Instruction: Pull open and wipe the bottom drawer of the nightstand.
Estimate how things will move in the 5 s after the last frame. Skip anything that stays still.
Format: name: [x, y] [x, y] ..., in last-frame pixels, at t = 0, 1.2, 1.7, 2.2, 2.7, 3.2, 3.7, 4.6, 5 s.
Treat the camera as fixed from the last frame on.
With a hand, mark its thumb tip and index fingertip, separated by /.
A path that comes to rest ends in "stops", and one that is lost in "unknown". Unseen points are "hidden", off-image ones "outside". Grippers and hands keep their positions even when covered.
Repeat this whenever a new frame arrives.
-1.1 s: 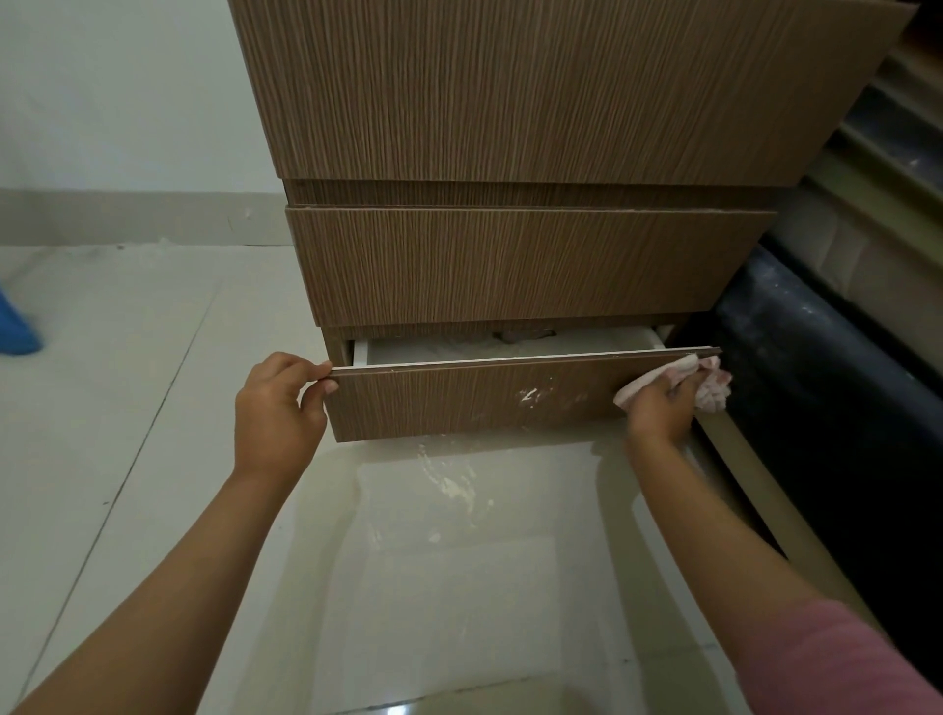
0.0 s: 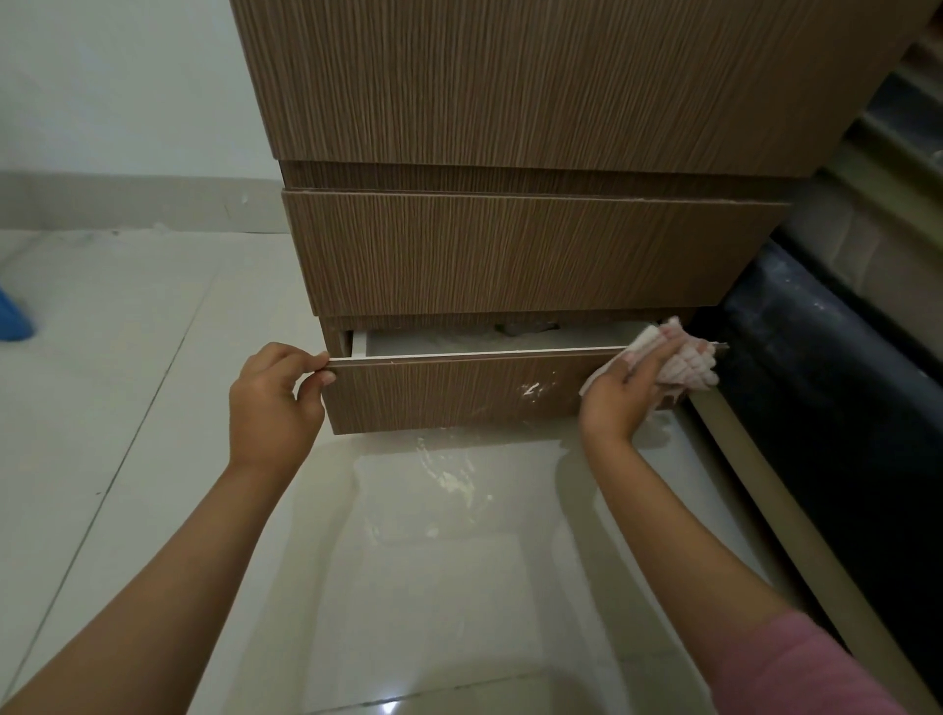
pink and white checked cloth: [663, 363] [608, 383] [548, 403] [507, 399] [501, 386] [510, 395] [427, 376] [380, 406] [487, 405]
brown wood-grain drawer: [516, 388] [516, 388] [512, 385] [510, 385] [505, 386] [507, 383] [499, 386] stops
right hand: [631, 353]/[684, 340] [571, 374]/[626, 363] [500, 391]/[558, 370] [452, 399]/[501, 371] [444, 376]/[505, 358] [450, 397]/[503, 375] [369, 385]/[397, 345] [321, 417]/[363, 380] [430, 413]/[474, 384]

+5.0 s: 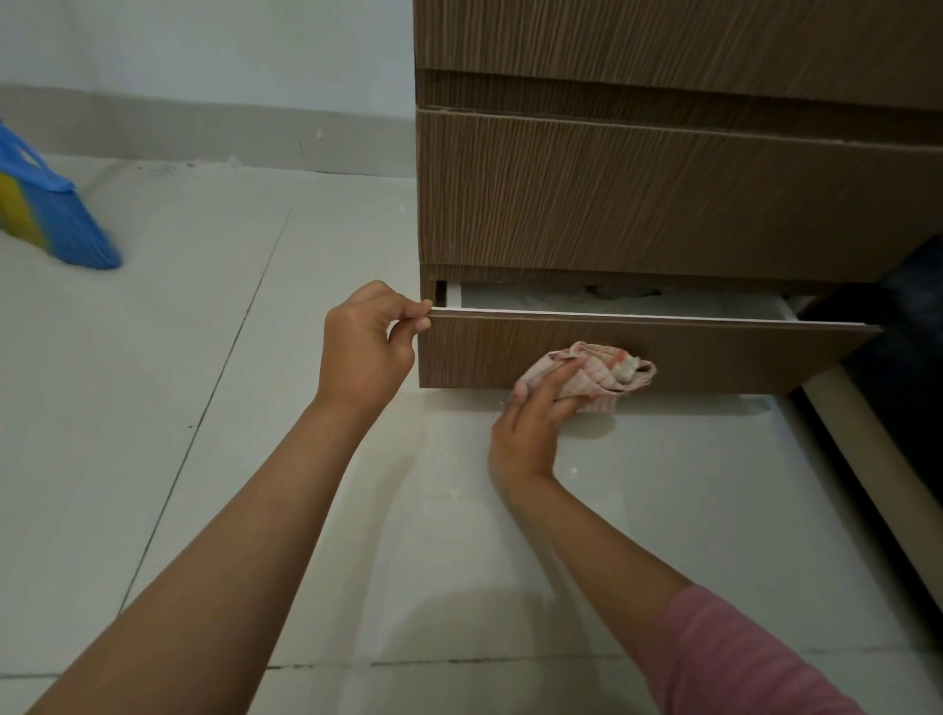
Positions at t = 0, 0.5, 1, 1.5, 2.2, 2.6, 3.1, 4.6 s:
pink and white checked cloth: [589, 374] [726, 350] [691, 313] [622, 306] [514, 346] [511, 347] [492, 367] hidden
brown wood-grain drawer: [631, 351] [636, 345] [635, 328] stops
left hand: [417, 316]/[421, 308] [417, 307]/[423, 300] [419, 289]/[423, 281] [451, 292]/[440, 277] [515, 363]/[520, 332] [499, 352]/[511, 324] [469, 377]/[482, 333] unknown
right hand: [525, 377]/[575, 351] [663, 341]/[732, 327] [623, 321]/[682, 290] [592, 342]/[616, 291] [520, 399]/[522, 318] [519, 378]/[522, 321] [521, 386]/[524, 348] unknown

